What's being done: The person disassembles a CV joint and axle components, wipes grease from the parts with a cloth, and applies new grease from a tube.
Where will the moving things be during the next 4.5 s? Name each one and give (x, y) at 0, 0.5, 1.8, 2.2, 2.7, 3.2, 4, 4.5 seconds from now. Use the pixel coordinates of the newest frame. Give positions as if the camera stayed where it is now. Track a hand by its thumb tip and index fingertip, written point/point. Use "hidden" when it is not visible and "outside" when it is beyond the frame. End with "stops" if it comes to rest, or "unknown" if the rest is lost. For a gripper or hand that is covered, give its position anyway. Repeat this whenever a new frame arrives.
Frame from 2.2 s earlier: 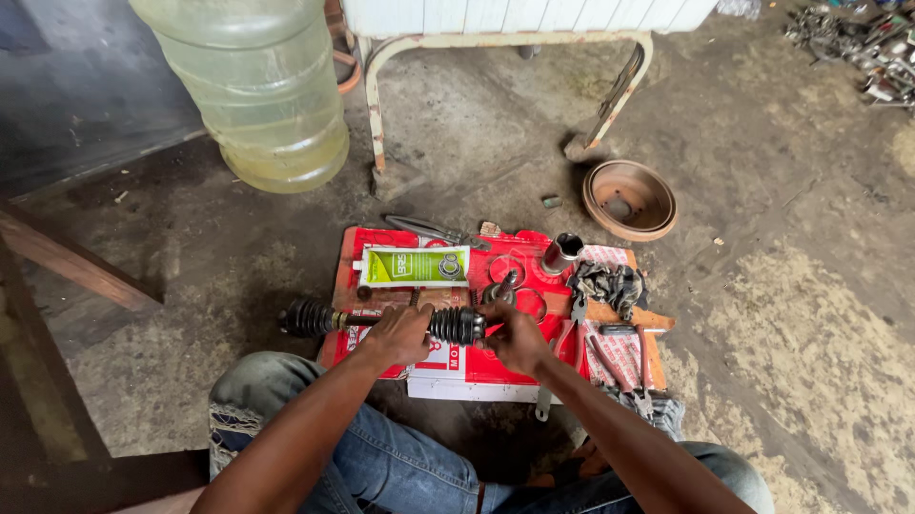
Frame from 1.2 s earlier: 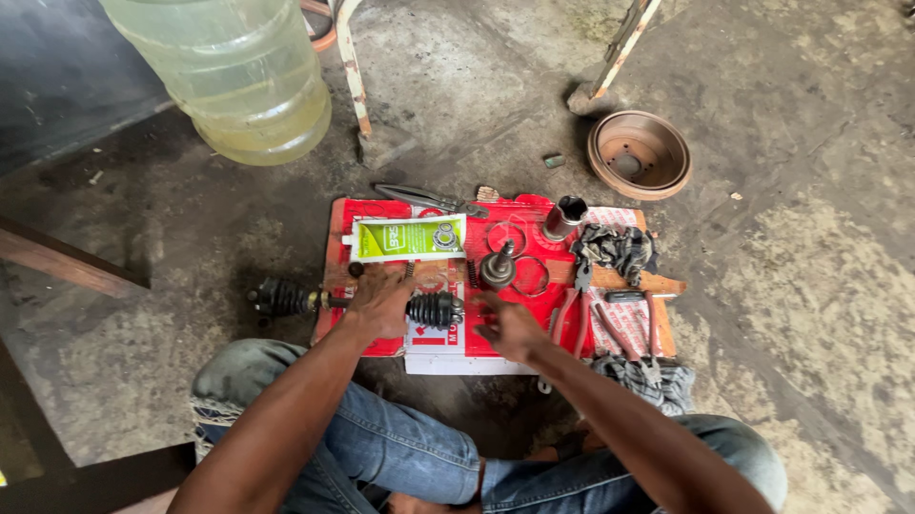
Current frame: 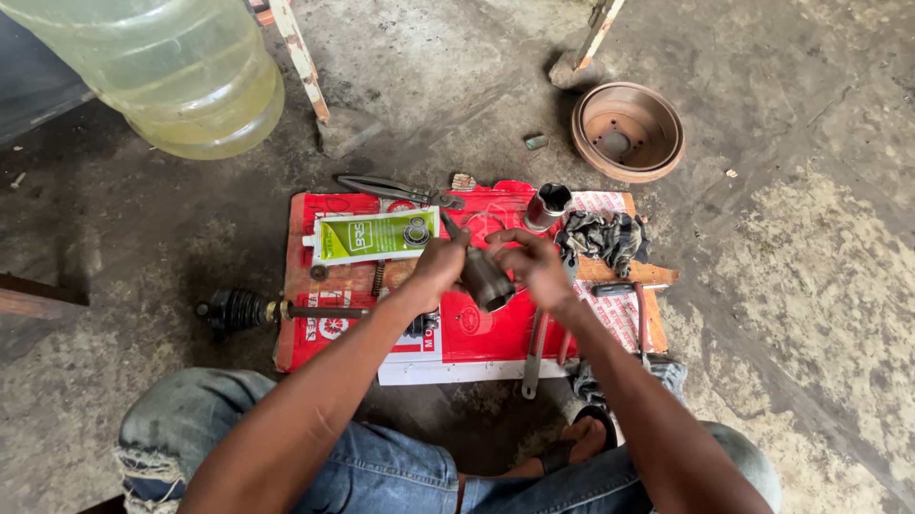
CV joint housing with splined stub shaft: (480, 273) (502, 295) (399, 261) (397, 250) (398, 250) (405, 253) (420, 269) (413, 261)
gray checked cloth: (636, 380) (636, 380) (611, 389) (567, 344) (608, 376) (590, 402) stops
dark greasy striped rag: (600, 238) (600, 238) (600, 238) (600, 238) (600, 238) (591, 234) (431, 327) (421, 315)
left hand: (467, 232)/(476, 259) (483, 272)/(507, 287) (376, 208)/(404, 227) (366, 197)/(402, 216) (371, 197)/(396, 216) (378, 202)/(411, 221) (424, 236)/(425, 243) (416, 231)/(417, 234)
right hand: (503, 260)/(491, 240) (532, 317)/(496, 269) (602, 365)/(598, 343) (636, 285)/(613, 267) (609, 338)/(617, 322) (597, 244)/(593, 223) (462, 335)/(447, 310) (457, 317)/(440, 297)

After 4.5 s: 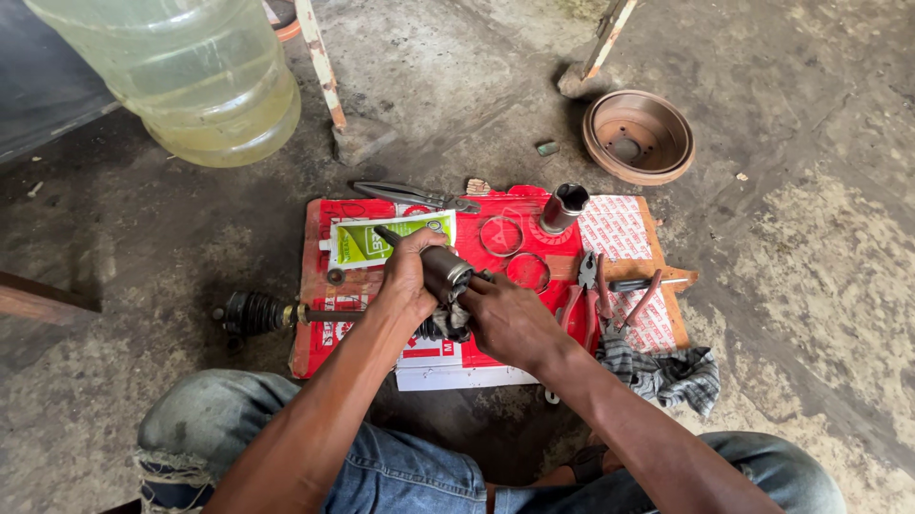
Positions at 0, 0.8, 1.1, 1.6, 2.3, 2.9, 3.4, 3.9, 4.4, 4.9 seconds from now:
CV joint housing with splined stub shaft: (436, 266) (415, 248) (426, 247) (452, 271) (445, 260) (444, 266) (404, 245) (413, 242) (441, 251) (441, 250)
dark greasy striped rag: (448, 318) (526, 267) (510, 263) (480, 314) (486, 292) (486, 288) (556, 266) (526, 279) (477, 268) (478, 267)
left hand: (439, 235)/(439, 239) (398, 210)/(402, 218) (407, 211)/(414, 220) (461, 241)/(458, 246) (450, 232)/(450, 236) (446, 239)/(457, 247) (381, 210)/(412, 204) (397, 216)/(407, 205) (430, 228)/(448, 226) (439, 225)/(452, 227)
right hand: (484, 320)/(466, 300) (548, 279)/(536, 259) (514, 279)/(502, 274) (488, 336)/(483, 323) (495, 330)/(479, 293) (508, 313)/(482, 291) (596, 262)/(563, 242) (536, 272)/(536, 267) (483, 307)/(477, 278) (486, 306)/(484, 271)

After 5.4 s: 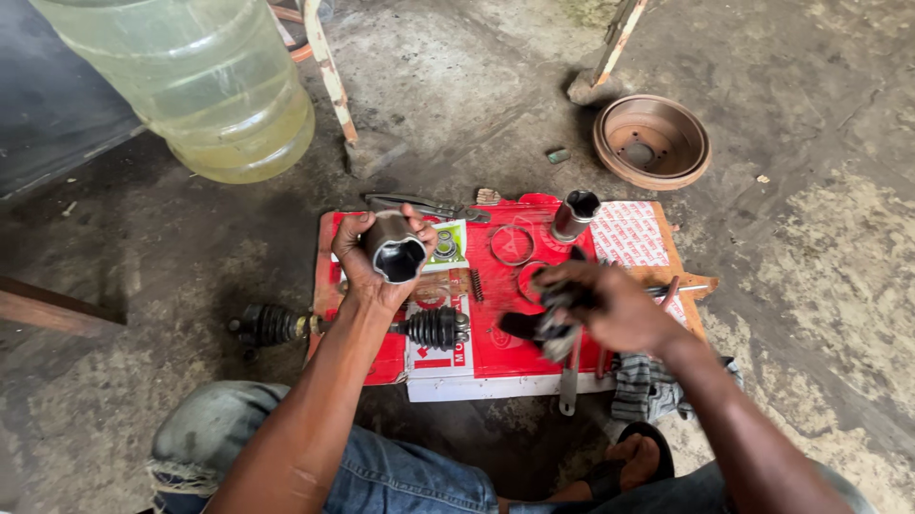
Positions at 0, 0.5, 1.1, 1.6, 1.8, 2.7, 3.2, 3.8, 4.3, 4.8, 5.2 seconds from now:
CV joint housing with splined stub shaft: (393, 247) (400, 259) (393, 255) (482, 234) (496, 200) (470, 218) (476, 215) stops
dark greasy striped rag: (555, 311) (552, 316) (515, 347) (520, 349) (520, 349) (520, 349) (528, 342) (529, 339) (540, 334) (552, 321) (531, 320)
metal boot clamp ring: (512, 244) (512, 244) (512, 244) (512, 244) (512, 244) (512, 244) (512, 244) (504, 240) (513, 246) (528, 247) (517, 278)
left hand: (366, 218)/(398, 212) (372, 235)/(406, 215) (368, 225)/(410, 216) (507, 224)/(476, 202) (516, 198)/(495, 181) (484, 208)/(454, 188) (487, 220)/(474, 199) (505, 255)/(511, 244) (505, 271)/(512, 244) (516, 259)/(519, 232) (513, 290)/(511, 286)
right hand: (564, 313)/(535, 281) (555, 309)/(544, 302) (518, 356)/(524, 330) (548, 331)/(549, 308) (562, 336)/(562, 309) (534, 342)/(534, 309) (548, 334)/(547, 317) (567, 310)/(547, 303) (572, 311)/(560, 297) (576, 280)/(570, 287) (521, 285)/(517, 271)

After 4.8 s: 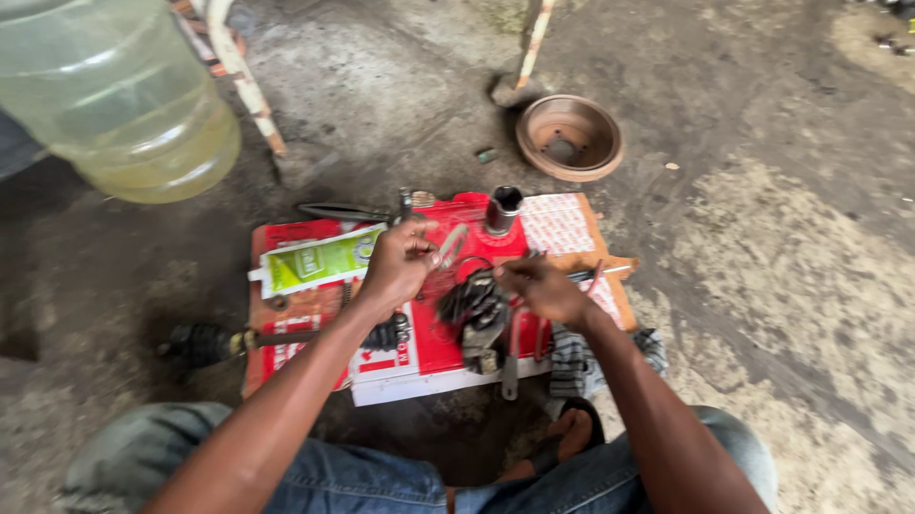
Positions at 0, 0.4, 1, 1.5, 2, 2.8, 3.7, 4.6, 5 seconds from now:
dark greasy striped rag: (479, 314) (454, 315) (460, 313) (455, 320) (453, 319) (456, 309) (459, 299) stops
metal boot clamp ring: (450, 246) (438, 276) (446, 279) (445, 277) (438, 274) (447, 273) hidden hidden hidden
left hand: (439, 257)/(440, 231) (436, 288)/(434, 284) (443, 302)/(441, 299) (427, 300)/(435, 295) (436, 294)/(439, 293) (440, 301)/(436, 305) (436, 294)/(436, 294) (427, 294)/(443, 291) (430, 302)/(442, 299)
right hand: (496, 272)/(495, 280) (441, 282)/(438, 268) (454, 262)/(461, 257) (443, 283)/(449, 278) (438, 284)/(444, 273) (445, 266)/(454, 243) (456, 267)/(470, 223) (449, 266)/(475, 224) (467, 244)/(483, 225)

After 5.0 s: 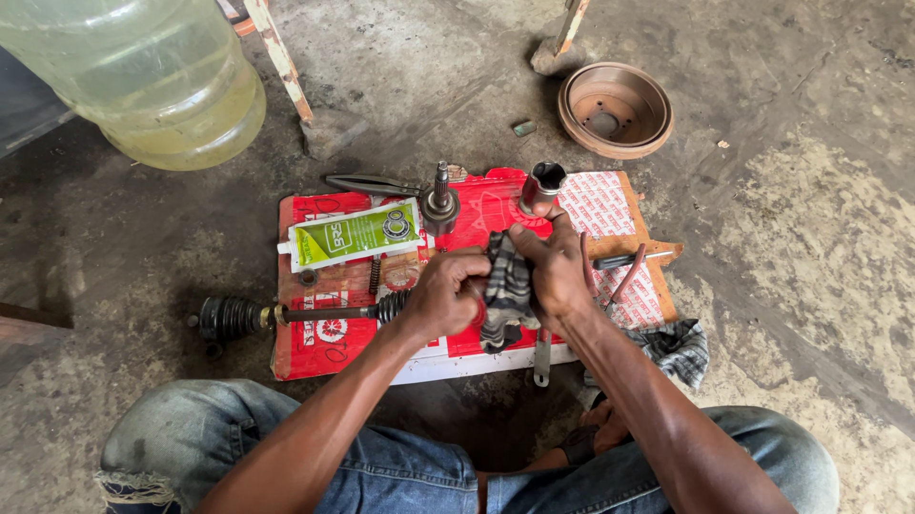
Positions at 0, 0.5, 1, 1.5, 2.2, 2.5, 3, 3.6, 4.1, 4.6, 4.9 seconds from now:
metal boot clamp ring: hidden (486, 235) (483, 251) (480, 267) (461, 231) hidden hidden hidden hidden (495, 256) (502, 265)
left hand: (473, 289)/(487, 288) (478, 268)/(475, 272) (485, 287)/(479, 280) (476, 270)/(489, 233) (438, 256)/(444, 250) (472, 295)/(489, 278) (481, 302)/(498, 301) (476, 305)/(487, 309) (486, 303)/(502, 299) (485, 294)/(497, 296) (490, 301)/(497, 301)
right hand: (518, 231)/(535, 212) (498, 279)/(515, 231) (500, 257)/(521, 221) (498, 282)/(509, 235) (555, 249)/(542, 228) (512, 255)/(521, 214) (508, 247)/(530, 232) (507, 246)/(532, 213) (503, 241)/(523, 211) (483, 283)/(507, 211) (526, 263)/(520, 210)

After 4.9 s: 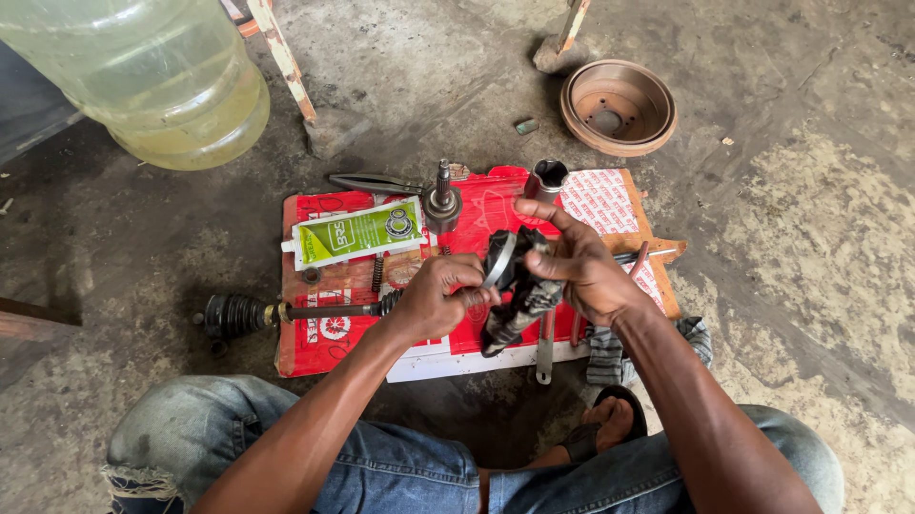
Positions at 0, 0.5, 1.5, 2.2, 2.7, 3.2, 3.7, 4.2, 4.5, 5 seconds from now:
dark greasy striped rag: (520, 290) (512, 290) (502, 292) (509, 288) (502, 295) (505, 285) (520, 286) (509, 285) (511, 284) (513, 292)
metal boot clamp ring: (500, 261) (494, 256) (495, 273) (505, 279) (499, 278) (495, 280) (509, 279) (496, 266) (495, 276) (496, 287)
left hand: (489, 297)/(496, 298) (487, 278)/(482, 272) (496, 298)/(500, 294) (501, 307)/(491, 307) (499, 302)/(492, 299) (495, 298)/(486, 300) (498, 309)/(483, 311) (499, 298)/(503, 298) (498, 295)/(501, 295) (502, 311)/(498, 314)
right hand: (524, 260)/(518, 206) (519, 269)/(524, 212) (496, 274)/(490, 253) (515, 238)/(510, 220) (498, 263)/(493, 241) (502, 270)/(500, 222) (528, 232)/(526, 201) (512, 277)/(514, 210) (495, 284)/(495, 229) (508, 257)/(503, 245)

